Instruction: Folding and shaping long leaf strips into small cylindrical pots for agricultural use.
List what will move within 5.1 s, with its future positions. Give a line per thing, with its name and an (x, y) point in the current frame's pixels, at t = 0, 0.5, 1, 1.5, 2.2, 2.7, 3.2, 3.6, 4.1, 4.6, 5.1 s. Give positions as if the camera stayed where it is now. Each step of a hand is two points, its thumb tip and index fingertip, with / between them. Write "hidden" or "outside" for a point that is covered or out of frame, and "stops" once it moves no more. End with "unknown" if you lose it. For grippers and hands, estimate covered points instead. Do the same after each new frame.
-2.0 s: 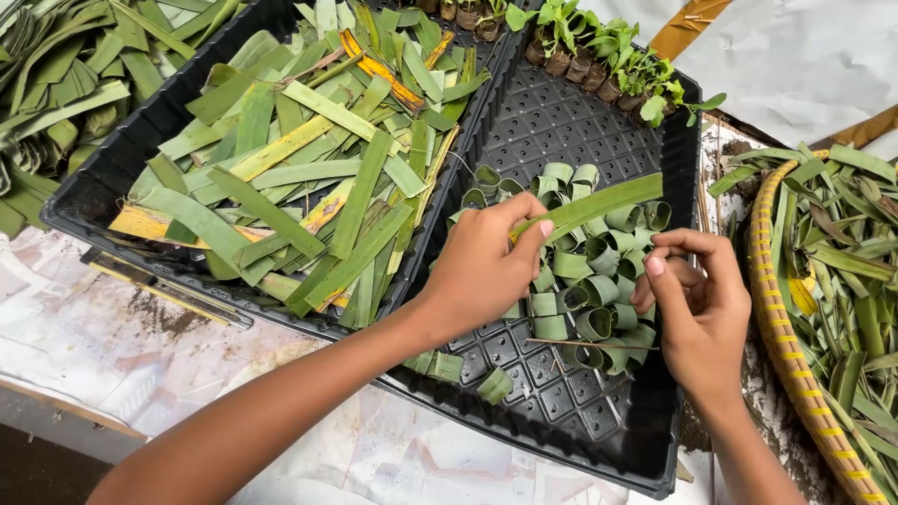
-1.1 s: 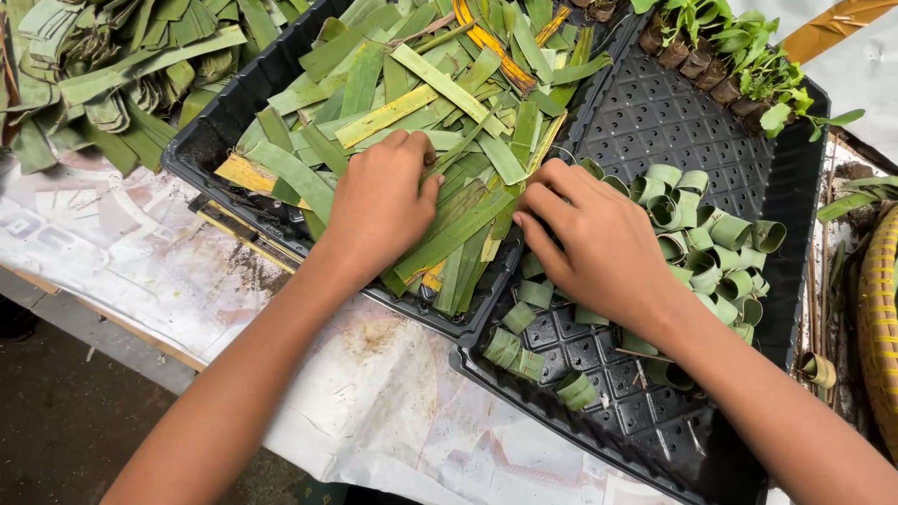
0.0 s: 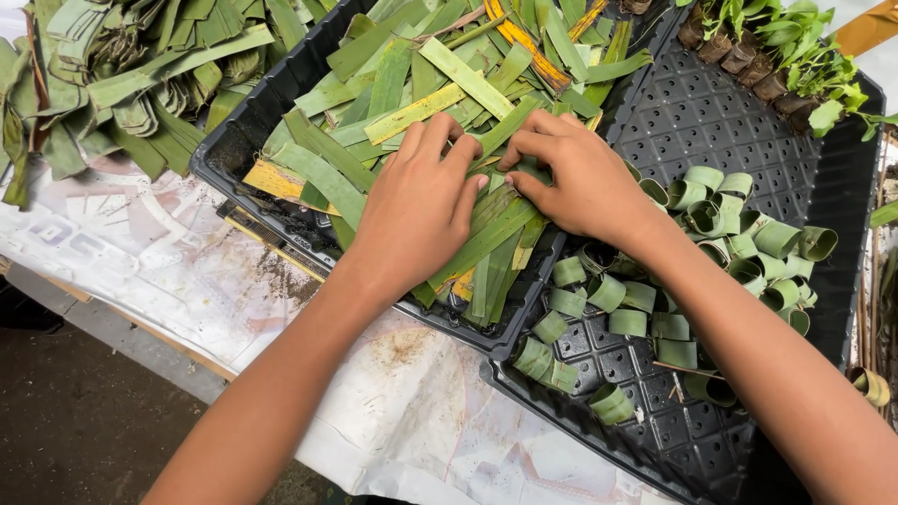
dark green leaf strip: hidden (499, 160) (520, 159) (525, 160) (517, 160) (512, 159) (534, 152) (729, 273) (863, 264) (875, 262) (838, 245)
left hand: (476, 177)/(472, 164) (474, 178)/(476, 166) (491, 177)/(492, 156) (483, 178)/(492, 166) (482, 177)/(495, 165) (482, 173)/(494, 163) (471, 156)/(477, 150) (692, 257)/(680, 218) (835, 254)/(829, 263) (855, 263)/(869, 259) (790, 226)/(823, 218)
right hand: (515, 180)/(516, 170) (518, 144)/(526, 145) (576, 136)/(566, 125) (566, 140)/(565, 118) (556, 131)/(558, 109) (555, 124)/(554, 111) (610, 129)/(617, 131) (828, 223)/(858, 207) outside outside outside

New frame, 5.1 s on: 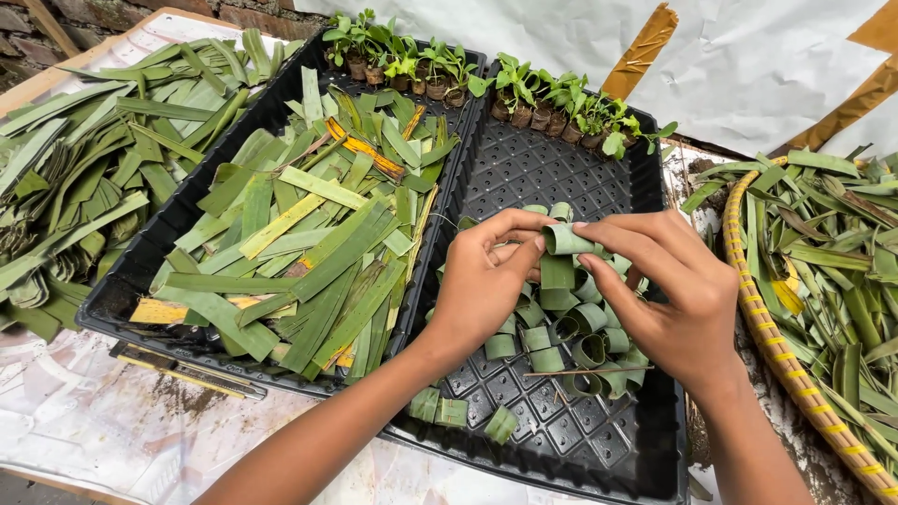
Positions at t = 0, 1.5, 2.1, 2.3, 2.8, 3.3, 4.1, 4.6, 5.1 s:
dark green leaf strip: (564, 245) (607, 230) (564, 243) (567, 248) (574, 257) (576, 272) (589, 262) (565, 244) (571, 256)
thin brown stick: (582, 372) (582, 372) (580, 324) (579, 307) (586, 270) (597, 267) (614, 262) (582, 267) (577, 272)
left hand: (542, 240)/(560, 228) (597, 243)/(603, 241) (557, 237)/(560, 245) (554, 244)/(566, 244) (569, 259)/(577, 261) (564, 259)/(574, 275) (584, 266)/(587, 269) (555, 248)/(562, 243) (561, 261)/(563, 264)
right hand: (584, 254)/(584, 231) (615, 234)/(614, 250) (570, 363)/(563, 364) (587, 304)/(570, 308) (584, 266)/(582, 255) (583, 277)/(584, 277) (594, 263)/(598, 262) (600, 272)/(582, 274) (589, 273)/(576, 277)

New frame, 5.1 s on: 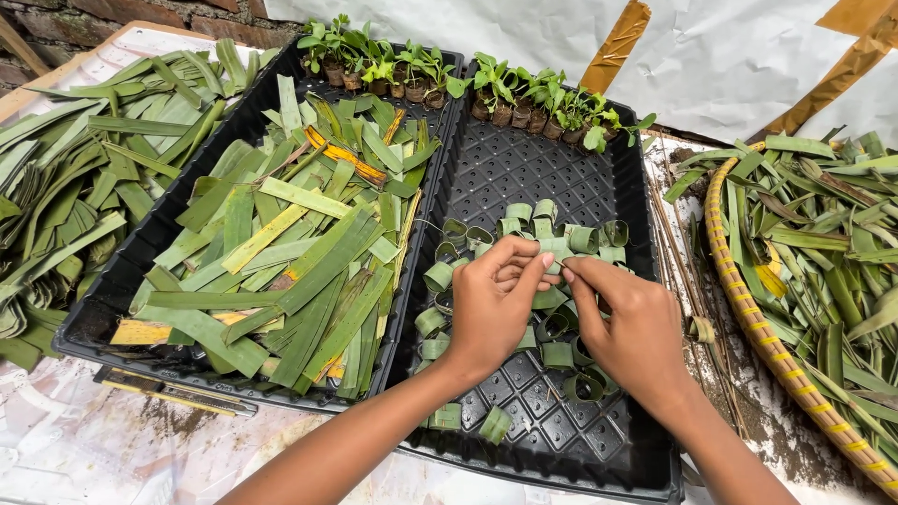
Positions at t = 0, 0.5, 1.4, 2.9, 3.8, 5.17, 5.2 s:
left hand: (544, 258)/(547, 261) (546, 272)/(549, 280) (552, 262)/(552, 267) (537, 247)/(549, 250) (539, 260)/(553, 264) stops
right hand: (573, 269)/(560, 273) (568, 281)/(556, 293) (575, 278)/(568, 281) (579, 265)/(568, 275) (579, 271)/(572, 286) (572, 271)/(562, 283) (571, 269)/(560, 283)

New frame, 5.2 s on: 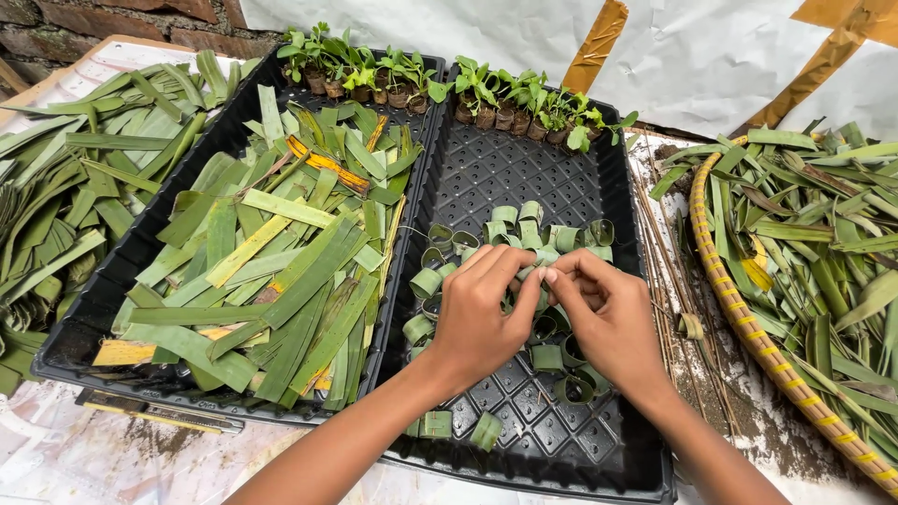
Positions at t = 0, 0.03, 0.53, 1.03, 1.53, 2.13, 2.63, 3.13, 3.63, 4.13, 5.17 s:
dark green leaf strip: (542, 261) (540, 258) (535, 255) (538, 265) (536, 259) (494, 260) hidden hidden hidden hidden hidden
green leaf strip: (314, 272) (314, 272) (314, 272) (314, 272) (314, 272) (314, 272) (314, 272) (314, 272) (303, 271) (274, 246) (329, 270)
left hand: (538, 266)/(539, 272) (537, 262)/(537, 268) (530, 262)/(531, 269) (530, 259)/(542, 264) (523, 260)/(536, 265) (491, 269)/(491, 247) (471, 244)/(493, 240) (296, 277)/(311, 277) (309, 319)/(286, 279) (270, 290)/(266, 275) (273, 280)/(285, 272)
right hand: (554, 270)/(545, 283) (553, 268)/(543, 283) (555, 271)/(546, 279) (553, 274)/(557, 272) (546, 274)/(550, 271) (562, 373)/(552, 380) (553, 339)/(548, 322) (450, 318)/(446, 304) (347, 317)/(342, 300) (355, 312)/(349, 293) (397, 247)/(389, 237)

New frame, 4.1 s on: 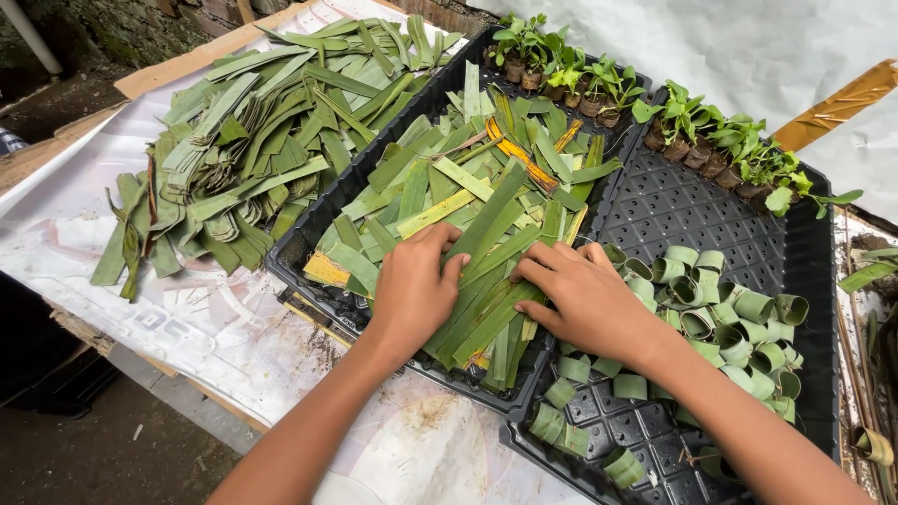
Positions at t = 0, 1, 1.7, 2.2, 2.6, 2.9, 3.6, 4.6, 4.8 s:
green leaf strip: (484, 222) (543, 264) (521, 240) (717, 288) (795, 415) (847, 420) (790, 390) (739, 360) (733, 362)
left hand: (459, 259)/(457, 244) (482, 254)/(496, 250) (438, 223)/(442, 213) (596, 324)/(602, 317) (769, 408)/(775, 420) (815, 430)/(816, 438) (761, 383)/(737, 406) (681, 355)/(705, 357) (681, 362)/(704, 365)
right hand: (524, 306)/(521, 285) (599, 260)/(594, 248) (598, 247)/(576, 251) (729, 275)/(696, 295) (824, 374)/(819, 353) (866, 381)/(847, 361) (849, 394)/(826, 342) (750, 369)/(754, 347) (741, 370)/(748, 346)

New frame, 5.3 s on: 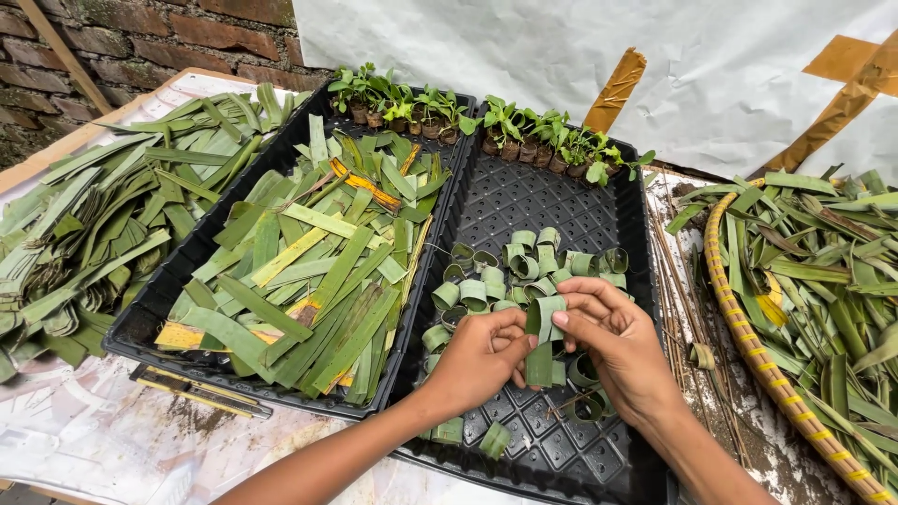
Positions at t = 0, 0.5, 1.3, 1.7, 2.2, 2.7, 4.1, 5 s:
green leaf strip: (544, 324) (546, 319) (528, 315) (514, 309) (527, 328) (568, 304) (564, 277) (558, 289)
left hand: (538, 340)/(533, 349) (544, 337)/(537, 354) (530, 317)/(541, 308) (524, 311)/(529, 310) (527, 337)/(539, 335) (556, 321)/(559, 299) (561, 278)/(561, 286) (557, 293)/(545, 295)
right hand: (554, 321)/(558, 289) (555, 322)/(570, 294) (538, 337)/(543, 319) (528, 352)/(534, 325) (536, 345)/(533, 332) (569, 322)/(574, 326) (586, 312)/(586, 315) (632, 288)/(612, 290)

